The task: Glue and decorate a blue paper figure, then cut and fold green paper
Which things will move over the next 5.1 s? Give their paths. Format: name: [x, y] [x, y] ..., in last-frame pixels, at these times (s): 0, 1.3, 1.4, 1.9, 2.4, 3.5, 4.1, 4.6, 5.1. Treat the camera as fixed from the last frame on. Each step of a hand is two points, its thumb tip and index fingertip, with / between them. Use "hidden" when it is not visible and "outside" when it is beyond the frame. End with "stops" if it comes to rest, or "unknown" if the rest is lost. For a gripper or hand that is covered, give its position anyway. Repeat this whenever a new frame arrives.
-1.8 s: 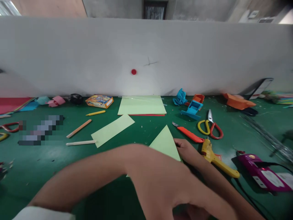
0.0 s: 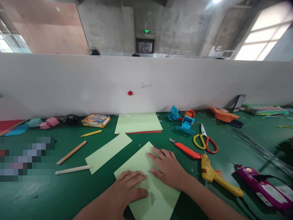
light green square paper sheet: [149, 180] [148, 182] [148, 183] [148, 177] [144, 169] [149, 176] [150, 173] stops
left hand: outside/[148, 196] [136, 200]/[144, 199] [136, 200]/[144, 200] [131, 196]/[141, 194] [127, 183]/[139, 182] [130, 181]/[133, 165] [137, 199]/[149, 188] [137, 200]/[150, 187] [138, 196]/[150, 185]
right hand: [151, 170]/[148, 155] [155, 161]/[152, 147] [154, 160]/[152, 146] [161, 147]/[161, 138] [156, 176]/[147, 158] [154, 171]/[162, 179] [160, 167]/[157, 152] [161, 168]/[154, 157] [160, 167]/[153, 155]

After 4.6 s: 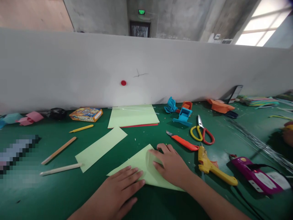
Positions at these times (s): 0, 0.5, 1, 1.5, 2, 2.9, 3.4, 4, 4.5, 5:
left hand: [132, 197]/[146, 183] [133, 193]/[146, 181] [133, 193]/[145, 182] [133, 192]/[146, 182] [132, 191]/[145, 181] [132, 192]/[145, 183] [132, 193]/[145, 182] [131, 192]/[146, 182] [131, 212]/[143, 183] [131, 214]/[142, 182]

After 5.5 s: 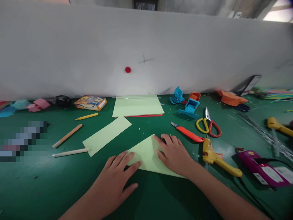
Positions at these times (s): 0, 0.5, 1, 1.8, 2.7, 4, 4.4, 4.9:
light green square paper sheet: [150, 156] [150, 155] [150, 154] [152, 151] stops
left hand: [133, 182]/[142, 164] [128, 163]/[130, 147] [125, 158]/[127, 146] [124, 154]/[124, 148] [123, 154]/[126, 148] [133, 171]/[144, 163] [137, 179]/[147, 161] [133, 177]/[138, 157]
right hand: [160, 150]/[155, 136] [160, 149]/[155, 136] [161, 148]/[156, 135] [164, 146]/[159, 134] stops

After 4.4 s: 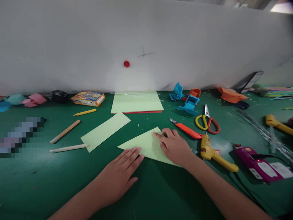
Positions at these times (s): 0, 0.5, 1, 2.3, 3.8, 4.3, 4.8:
left hand: [135, 174]/[145, 157] [131, 172]/[136, 153] [131, 172]/[135, 151] [113, 150]/[121, 144] [109, 149]/[119, 145] stops
right hand: [162, 141]/[154, 133] [162, 142]/[154, 133] [163, 141]/[154, 133] [166, 140]/[155, 133] [145, 151]/[136, 147] [132, 157]/[122, 146] [134, 154]/[124, 146]

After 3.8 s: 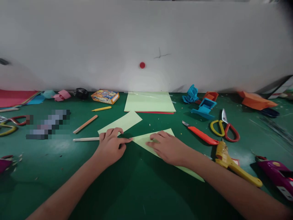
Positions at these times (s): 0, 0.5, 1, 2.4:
right hand: [156, 149]/[147, 144] [142, 153]/[134, 142] [145, 150]/[135, 142] [212, 196]/[199, 189]

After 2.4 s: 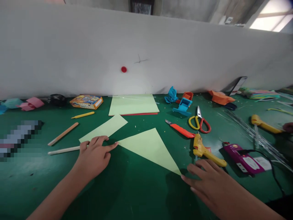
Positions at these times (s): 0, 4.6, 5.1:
left hand: [105, 151]/[117, 144] [114, 150]/[120, 150] [112, 149]/[121, 141]

